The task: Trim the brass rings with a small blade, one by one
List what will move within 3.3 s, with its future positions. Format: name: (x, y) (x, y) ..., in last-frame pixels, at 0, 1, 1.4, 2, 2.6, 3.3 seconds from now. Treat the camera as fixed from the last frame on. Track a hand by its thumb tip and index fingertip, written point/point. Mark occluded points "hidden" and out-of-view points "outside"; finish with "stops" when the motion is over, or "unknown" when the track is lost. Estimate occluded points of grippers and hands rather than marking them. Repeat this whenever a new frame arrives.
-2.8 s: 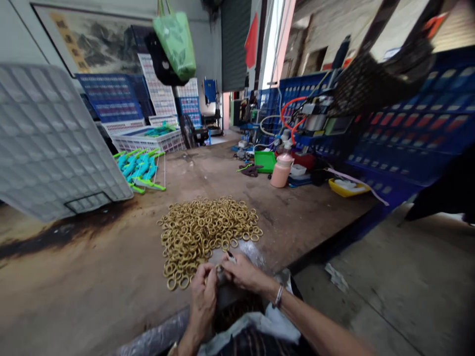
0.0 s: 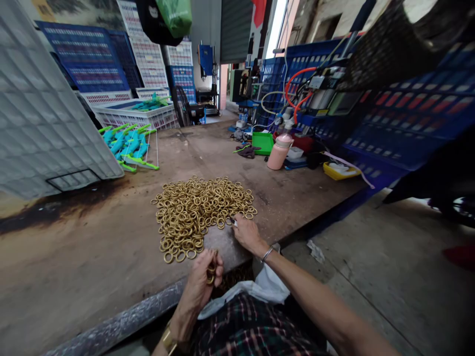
small blade: (235, 222) (221, 244) (225, 239) (224, 241) (221, 250) (224, 223)
brass ring: (229, 221) (215, 244) (214, 246) (214, 248) (213, 251) (204, 270)
left hand: (214, 249)/(216, 259) (214, 244)/(215, 249) unknown
right hand: (235, 225)/(234, 222) (224, 246)/(218, 242) (216, 242)/(219, 251) (219, 243)/(216, 251) (225, 251)/(220, 247) (226, 224)/(222, 219)

